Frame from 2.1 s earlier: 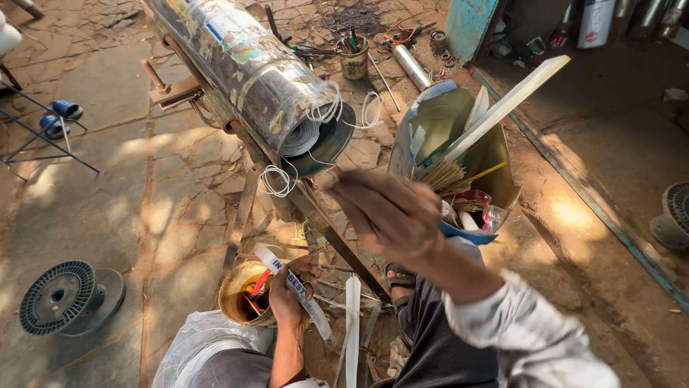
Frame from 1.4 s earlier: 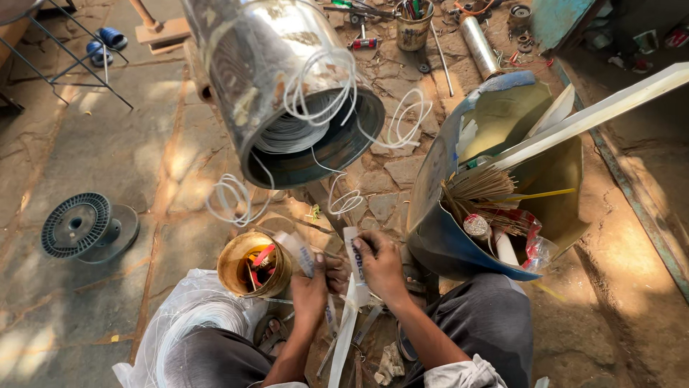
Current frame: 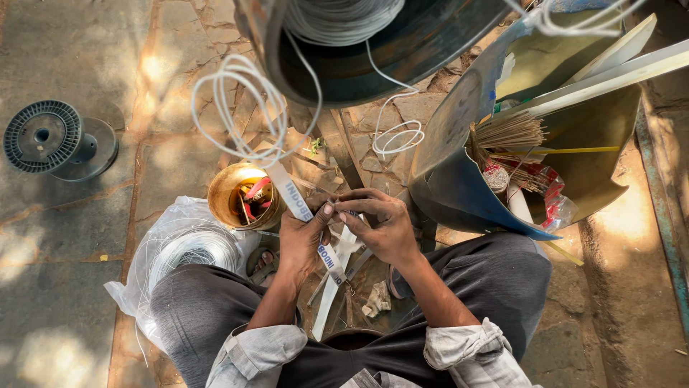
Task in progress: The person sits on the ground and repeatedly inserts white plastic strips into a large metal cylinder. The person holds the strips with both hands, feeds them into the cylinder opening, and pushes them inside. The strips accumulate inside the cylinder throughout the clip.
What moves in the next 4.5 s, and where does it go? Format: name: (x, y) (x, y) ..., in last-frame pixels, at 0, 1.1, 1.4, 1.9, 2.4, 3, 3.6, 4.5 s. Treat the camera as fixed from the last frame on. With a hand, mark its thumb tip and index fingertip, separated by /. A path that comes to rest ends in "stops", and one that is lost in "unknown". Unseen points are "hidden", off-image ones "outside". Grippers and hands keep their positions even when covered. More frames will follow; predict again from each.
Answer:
white plastic strip with blue lettering: (312, 228) (306, 227) (311, 227) (310, 226) (258, 213) (316, 217) (286, 214) (287, 226)
white plastic strip with blue lettering: (350, 213) (342, 209) (343, 210) (338, 213) (349, 213) (344, 208) (348, 210) (331, 254)
left hand: (329, 207)/(332, 201) (326, 206)/(329, 200) (334, 210)/(334, 201) (331, 209)/(332, 206) (276, 192)/(284, 198) (340, 213)/(337, 213) (309, 200)/(308, 199) (301, 198)/(305, 198)
right hand: (344, 217)/(340, 204) (339, 220)/(341, 206) (341, 219)/(341, 207) (341, 214)/(339, 209) (352, 215)/(353, 214) (349, 211)/(347, 210) (350, 215)/(350, 213) (318, 263)/(311, 208)

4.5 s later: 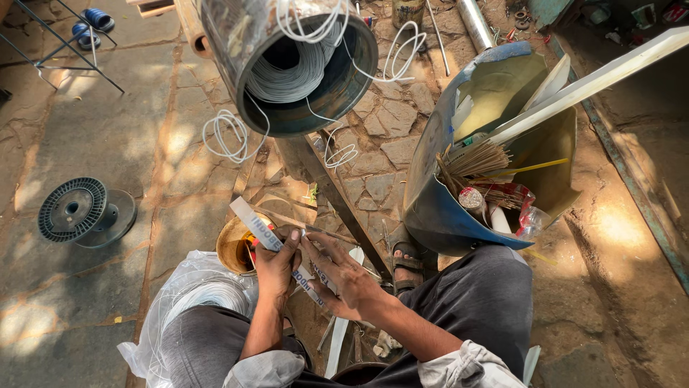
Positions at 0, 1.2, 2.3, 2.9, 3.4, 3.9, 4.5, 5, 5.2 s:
white plastic strip with blue lettering: (284, 255) (279, 255) (282, 252) (287, 253) (292, 248) (291, 252) (299, 249) (302, 255) (296, 254)
white plastic strip with blue lettering: (323, 275) hidden (353, 220) (303, 154) (311, 152) (343, 251) (349, 268) (345, 253) (339, 259)
left hand: (294, 229)/(298, 230) (288, 222)/(296, 222) (289, 223)/(296, 223) (297, 222)/(303, 223) (304, 217)/(310, 218) (306, 227)/(314, 230) (324, 234)/(326, 231) (322, 232)/(326, 231) (317, 233)/(321, 230)
right hand: (313, 285)/(302, 235) (302, 150)/(332, 118) (292, 162)/(313, 120) (299, 155)/(316, 104) (290, 121)/(299, 97) (360, 279)/(356, 251) (325, 259)/(333, 242) (332, 250)/(322, 233) (332, 264)/(314, 241)

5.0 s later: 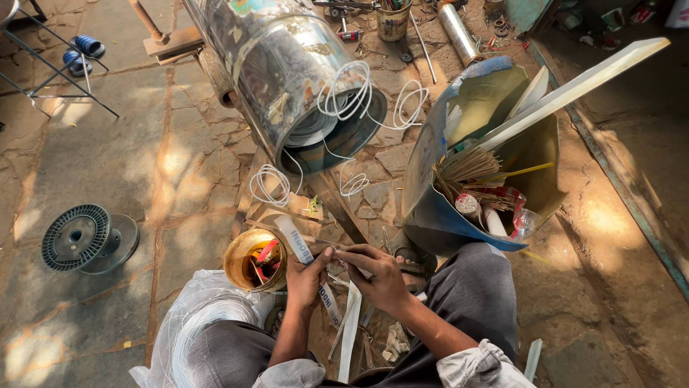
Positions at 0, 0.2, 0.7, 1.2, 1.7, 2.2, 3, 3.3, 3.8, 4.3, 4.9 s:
white plastic strip with blue lettering: (313, 269) (308, 269) (298, 271) (296, 271) (297, 269) stops
white plastic strip with blue lettering: (355, 266) (350, 272) (370, 267) (393, 250) hidden hidden (324, 172) (322, 158) (327, 178) (329, 151) (318, 139)
left hand: (331, 247)/(334, 245) (326, 248)/(329, 245) (306, 246)/(317, 245) (306, 246)/(314, 243) (308, 246)/(317, 244) stops
right hand: (343, 264)/(333, 249) (344, 277)/(326, 258) (360, 291)/(345, 224) (310, 201)/(321, 131) (310, 196)/(331, 169) (307, 202)/(319, 136) (306, 162)/(322, 136) (303, 159)/(317, 143) (308, 150)/(329, 143) (304, 152)/(319, 142) (309, 145)/(318, 145)

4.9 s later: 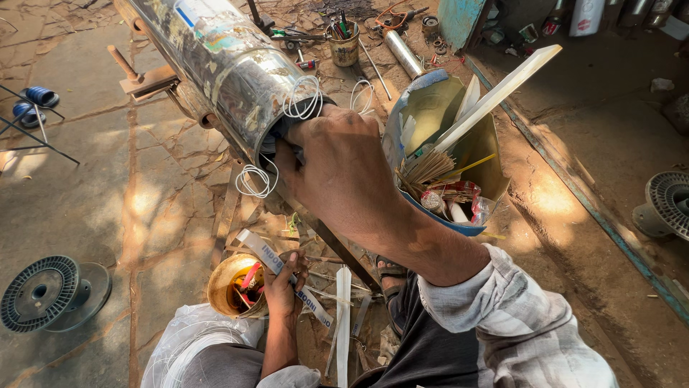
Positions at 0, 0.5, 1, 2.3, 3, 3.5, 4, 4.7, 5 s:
white plastic strip with blue lettering: (285, 276) (284, 277) (295, 285) (273, 281) (274, 283) (278, 278) stops
white plastic strip with blue lettering: (289, 145) (330, 184) (360, 284) hidden hidden hidden hidden hidden hidden
left hand: (293, 252)/(301, 250) (291, 251)/(299, 249) (317, 265)/(317, 256) (270, 253)/(281, 249) (275, 254)/(283, 249) (281, 249)/(287, 245) (284, 250)/(289, 247) stops
right hand: (281, 151)/(289, 151) (340, 211)/(344, 209) (350, 301)/(354, 272) (290, 141)/(293, 129) (300, 150)/(300, 147) (286, 154)/(299, 153) (281, 160)/(299, 154) (281, 154)/(301, 159) (273, 142)/(297, 156)

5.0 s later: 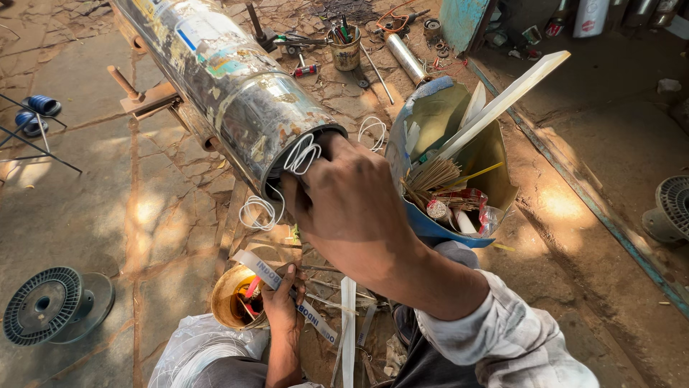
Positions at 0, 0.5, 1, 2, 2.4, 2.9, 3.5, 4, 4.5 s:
right hand: (279, 168)/(304, 181) (293, 181)/(308, 201) (288, 182)/(308, 194) (281, 173)/(310, 181) (289, 174)/(306, 174) (293, 162)/(307, 160) (289, 157)/(293, 152) (295, 163)/(291, 149) (286, 158)/(284, 140)

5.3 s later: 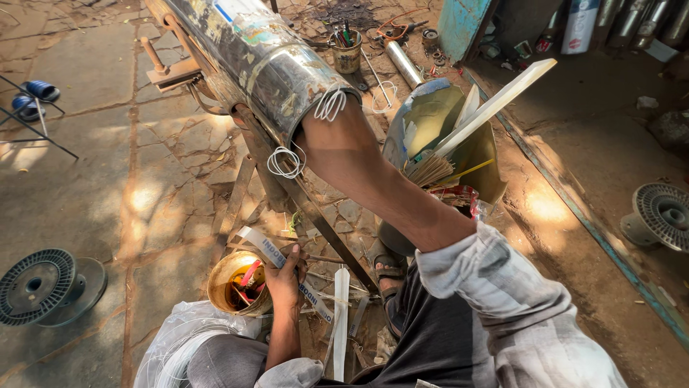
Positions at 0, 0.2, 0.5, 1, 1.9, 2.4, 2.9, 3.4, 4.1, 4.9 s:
white plastic strip with blue lettering: (290, 272) (290, 270) (299, 277) (297, 292) (301, 295) (301, 295) (300, 296) (297, 295) (309, 287) (325, 281)
large metal cylinder with wire windings: (256, 59) (267, 69) (267, 69) (267, 69) (267, 69) (267, 69) (267, 69) (267, 69) (268, 83) (268, 102)
left hand: (295, 241)/(301, 239) (296, 240)/(300, 240) (306, 247)/(313, 249) (289, 257)/(309, 257) (292, 260)/(313, 262) (293, 261)/(313, 263) (292, 264)/(313, 264) (287, 266)/(309, 261) (302, 259)/(321, 260) (326, 263)/(337, 273)
right hand: (302, 131)/(308, 129) (355, 166)/(358, 161) (338, 253)/(339, 245) (353, 243)/(350, 237) (323, 131)/(324, 136) (320, 128)/(323, 130) (316, 130)/(324, 132) (383, 127)/(390, 121) (334, 107)/(337, 78) (319, 251)/(315, 253)

